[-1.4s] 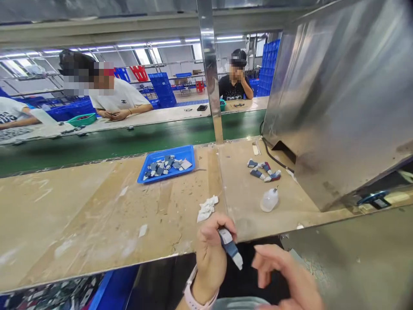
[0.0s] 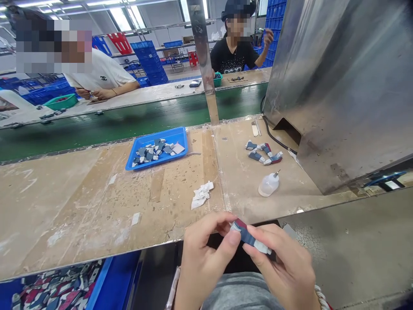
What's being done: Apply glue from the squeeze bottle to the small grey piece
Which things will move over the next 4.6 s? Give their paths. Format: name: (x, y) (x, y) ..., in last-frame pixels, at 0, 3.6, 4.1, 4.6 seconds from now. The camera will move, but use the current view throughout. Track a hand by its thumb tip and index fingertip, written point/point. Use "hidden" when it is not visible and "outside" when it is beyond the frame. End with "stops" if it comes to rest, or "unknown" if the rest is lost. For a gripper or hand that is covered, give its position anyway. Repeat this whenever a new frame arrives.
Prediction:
small grey, white and maroon piece: (248, 237) (261, 231) stops
left hand: (236, 231)/(238, 220) (262, 260)/(258, 246) unknown
right hand: (251, 242)/(247, 235) (265, 205)/(246, 213) (260, 208)/(253, 210) (255, 210)/(253, 207)

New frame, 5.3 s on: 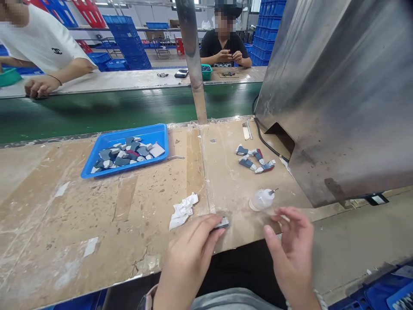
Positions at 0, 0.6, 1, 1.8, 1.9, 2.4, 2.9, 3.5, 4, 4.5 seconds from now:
small grey, white and maroon piece: (221, 223) (219, 219) (222, 224) (222, 225) (222, 225) (222, 225) (229, 234) (232, 235) (227, 228) (226, 228)
translucent glue squeeze bottle: (263, 199) (264, 204) (264, 210) (265, 224) (265, 224) (270, 226) (287, 220) (286, 221) (284, 221) (277, 226)
left hand: (218, 230)/(221, 222) (216, 227)/(221, 224) (208, 244)/(222, 235) (211, 241)/(223, 238) (211, 241)/(223, 238) (212, 240)/(224, 238) (226, 251)/(234, 243) (230, 242)/(232, 236) (222, 233)/(226, 237) (220, 230)/(224, 237)
right hand: (265, 228)/(278, 209) (252, 213)/(261, 199) unknown

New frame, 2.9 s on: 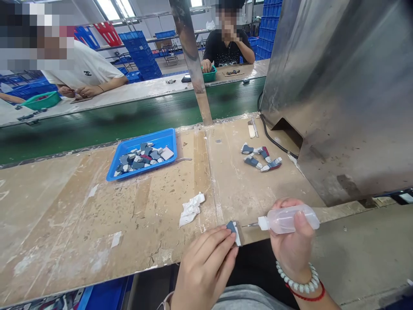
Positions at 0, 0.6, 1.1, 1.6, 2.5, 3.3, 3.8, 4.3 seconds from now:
small grey, white and maroon piece: (233, 232) (236, 233) (232, 227) (231, 226) (232, 231) (241, 267) (263, 296) outside
translucent glue squeeze bottle: (290, 220) (289, 220) (285, 220) (278, 225) (294, 205) (267, 199) stops
left hand: (230, 248)/(238, 240) (234, 240)/(236, 234) (227, 231)/(230, 235) (225, 228)/(229, 235) (225, 244)/(232, 232) (232, 281)/(234, 250) (253, 300)/(256, 274) outside
right hand: (294, 207)/(286, 210) (290, 209)/(283, 211) (276, 217)/(275, 216) (260, 227)/(266, 219) (294, 206)/(296, 203) (272, 259)/(261, 249) (284, 305)/(241, 285) unknown

